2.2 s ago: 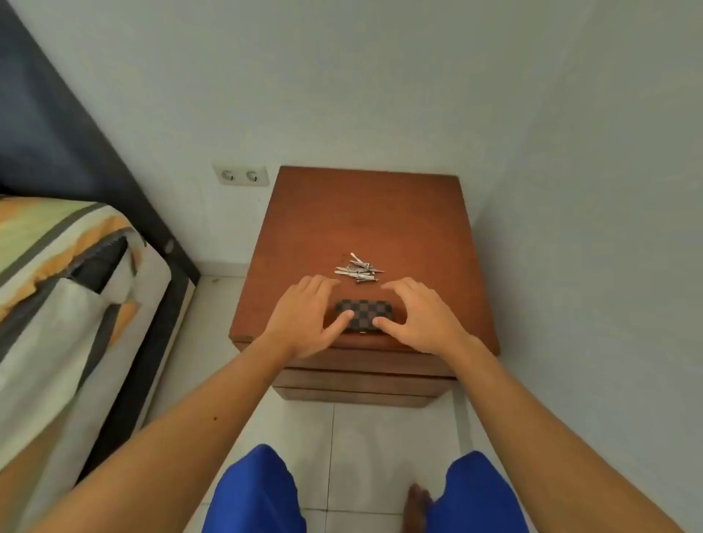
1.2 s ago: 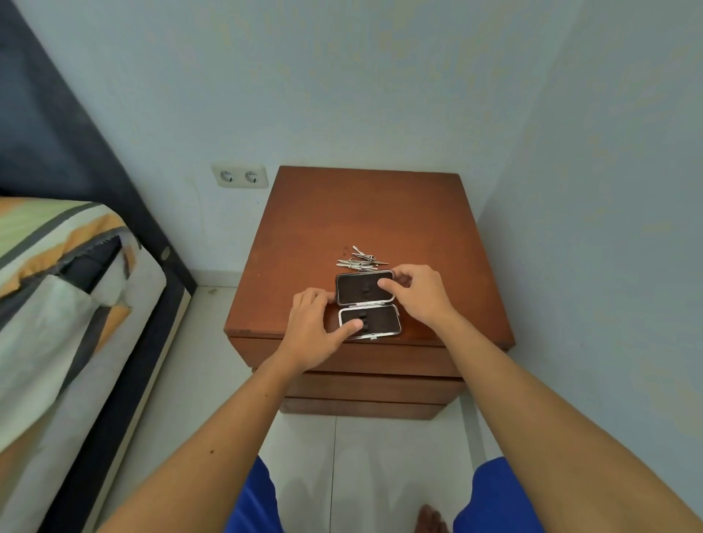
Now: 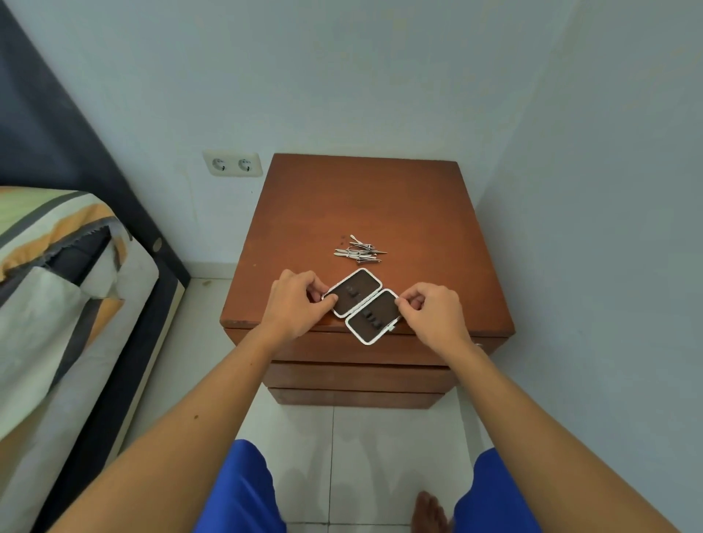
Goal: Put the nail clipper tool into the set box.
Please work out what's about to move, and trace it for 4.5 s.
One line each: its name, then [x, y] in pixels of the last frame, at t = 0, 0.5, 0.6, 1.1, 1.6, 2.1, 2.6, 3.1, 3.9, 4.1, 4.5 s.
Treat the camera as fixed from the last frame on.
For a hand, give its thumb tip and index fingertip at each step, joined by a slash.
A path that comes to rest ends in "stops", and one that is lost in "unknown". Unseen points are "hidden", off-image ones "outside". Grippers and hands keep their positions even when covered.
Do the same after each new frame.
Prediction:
silver nail clipper: hidden hidden hidden hidden [372, 251] [370, 290] [370, 309] stops
silver tweezers: hidden hidden hidden hidden hidden hidden hidden hidden [372, 245] [364, 262] [352, 282]
left hand: [334, 294]/[328, 298] [336, 313]/[320, 323] [333, 304]/[321, 317] [348, 319]/[335, 269] stops
right hand: [399, 301]/[401, 306] [381, 278]/[387, 279] [383, 271]/[386, 270] [362, 262]/[359, 259] [379, 252]/[380, 251] [364, 282]/[376, 278] [365, 305]/[371, 298] [362, 261]/[363, 261] [380, 240]/[381, 239] [375, 245]/[370, 240] [355, 262]/[362, 256]

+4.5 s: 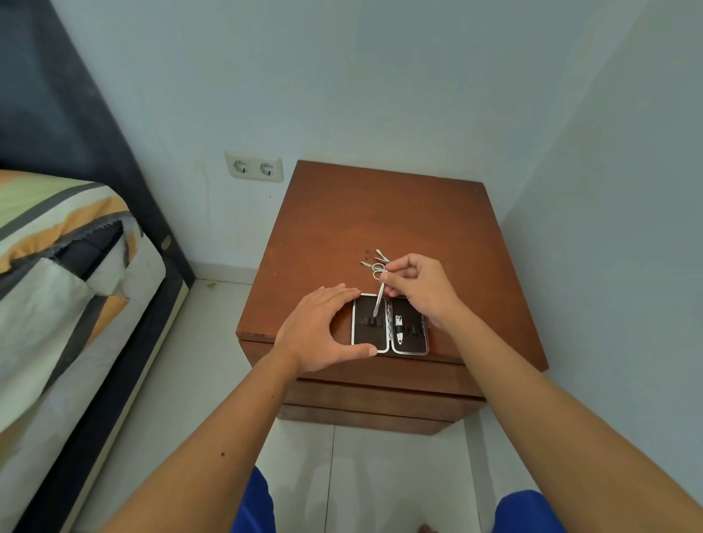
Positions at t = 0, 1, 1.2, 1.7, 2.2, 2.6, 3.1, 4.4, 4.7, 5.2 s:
silver tweezers: [379, 300] [372, 322] stops
small silver scissors: [375, 268] [375, 268] [375, 268] [376, 272] [392, 267] [411, 285] [410, 275] [408, 302] [409, 305] [409, 316]
right hand: [382, 279]/[389, 274] [371, 335]/[372, 302] [389, 284]/[387, 282] [373, 282]/[376, 278] [386, 276]/[391, 264] [402, 268]/[408, 264] [406, 290]/[402, 270] [400, 296]/[405, 288] [403, 295]/[406, 288] [402, 318]/[403, 295]

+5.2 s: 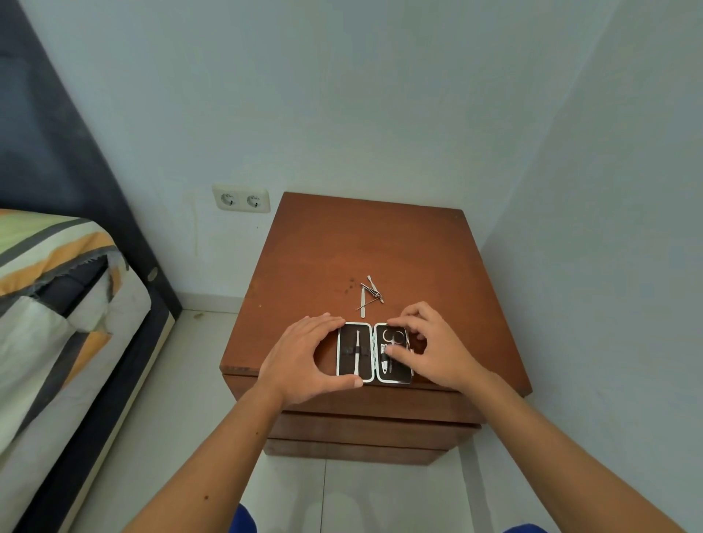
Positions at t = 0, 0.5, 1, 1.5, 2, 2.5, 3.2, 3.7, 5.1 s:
silver slanted nail clipper: [372, 292] [372, 292] [372, 290] [391, 304] [403, 333] [405, 331] [400, 347] [399, 351] [399, 362]
right hand: [386, 347]/[387, 322] [388, 347]/[387, 324] [366, 292]/[368, 290] [391, 305]/[393, 300] [412, 332]/[409, 317] [406, 321]/[403, 313] [400, 340]/[395, 333] [402, 345]/[397, 329] [371, 298]/[370, 297]

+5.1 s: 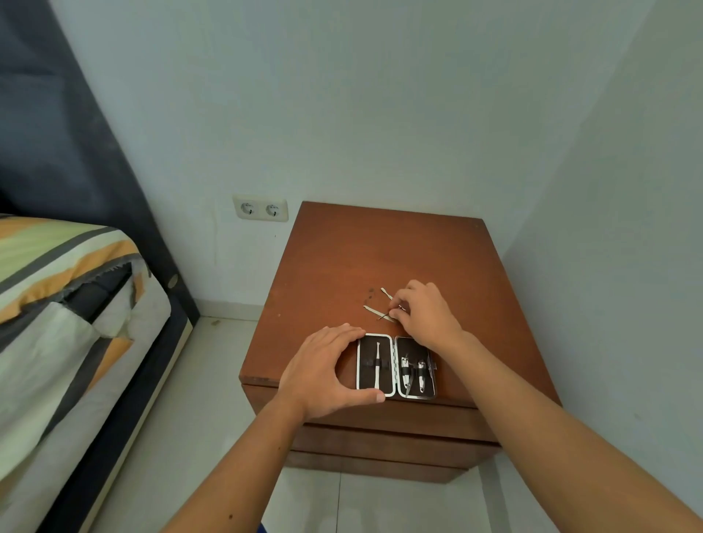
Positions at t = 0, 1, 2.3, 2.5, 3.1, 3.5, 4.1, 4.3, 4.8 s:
thin metal ear pick: [393, 311] [377, 347] [370, 360] stops
flat metal nail file: [379, 313] [379, 313] [379, 313] [379, 313] [376, 315] [396, 312] [398, 334] [392, 330] [387, 351]
right hand: [391, 309]/[390, 308] [383, 332]/[382, 340] [366, 369]/[367, 342] [367, 376]/[369, 348] [394, 317]/[391, 322] [413, 306]/[409, 301] [401, 316]/[398, 315] [397, 311]/[394, 310] [386, 336]/[385, 331]

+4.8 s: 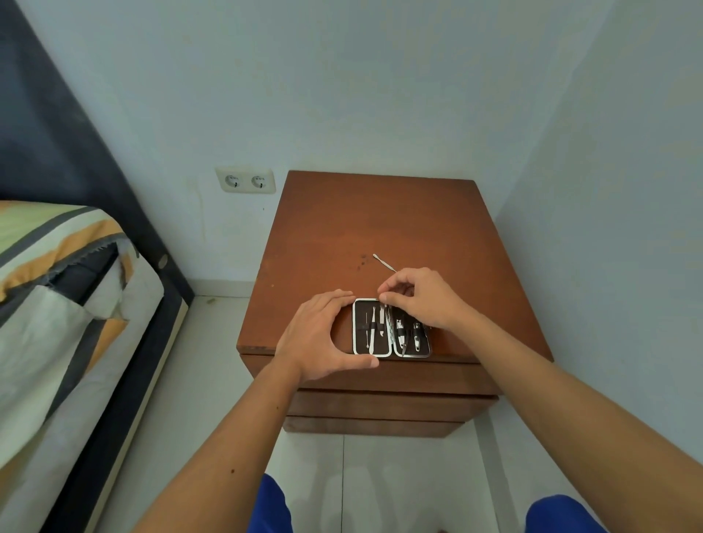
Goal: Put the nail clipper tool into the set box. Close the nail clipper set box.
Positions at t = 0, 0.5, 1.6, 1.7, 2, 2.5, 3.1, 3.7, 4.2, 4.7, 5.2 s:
slim metal cuticle pusher: [386, 264] [386, 264] [387, 252] [387, 251] [384, 261] [357, 295] [354, 321] [374, 317] stops
left hand: [380, 358]/[355, 293] [382, 359]/[356, 292] [381, 358]/[356, 290] [381, 358]/[357, 290] [380, 358]/[357, 290] [380, 358]/[355, 291] [378, 358]/[354, 291] [377, 352]/[355, 292] [356, 315]/[350, 296] [358, 312]/[355, 298] [354, 290]/[363, 289]
right hand: [381, 299]/[380, 295] [379, 340]/[378, 308] [383, 267]/[376, 253] [383, 270]/[382, 253] [383, 262]/[389, 251] [356, 298]/[365, 284] [358, 340]/[357, 311] [421, 306]/[414, 301] [419, 355]/[430, 345] [418, 347]/[427, 337] [419, 295]/[419, 289]

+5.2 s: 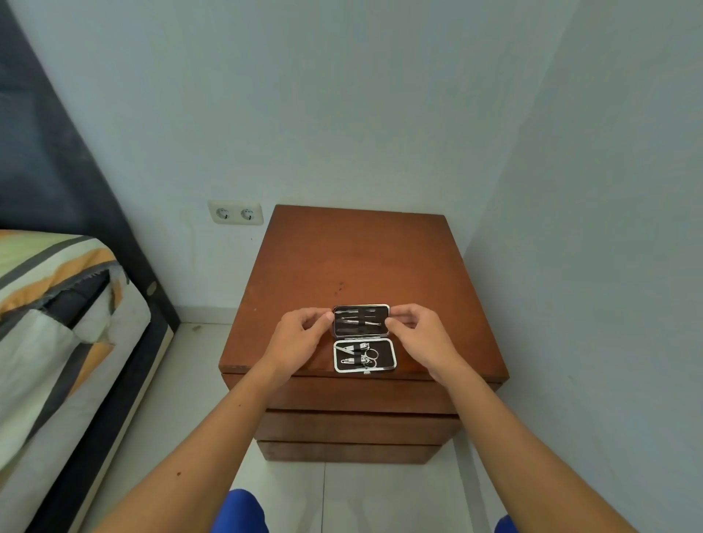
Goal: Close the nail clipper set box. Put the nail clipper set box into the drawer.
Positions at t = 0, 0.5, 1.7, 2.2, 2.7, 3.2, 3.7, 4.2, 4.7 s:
checkered manicure set case: [364, 339] [362, 353] stops
brown wooden drawer: [362, 395] [362, 395] [362, 395] [362, 395] [364, 419] [365, 457] [368, 526] outside [361, 530]
left hand: [328, 313]/[337, 313] [334, 370]/[333, 349] [347, 367]/[339, 342] [280, 384]/[236, 354] [267, 389]/[227, 370] [255, 442]/[209, 419] [238, 518]/[187, 486] [244, 499]/[173, 466] [311, 366]/[282, 324]
right hand: [388, 318]/[388, 313] [389, 370]/[391, 349] [385, 369]/[391, 342] [440, 397]/[501, 372] [445, 400]/[494, 388] [459, 451]/[513, 433] [478, 529]/[536, 500] outside/[546, 480] [395, 409]/[423, 358]

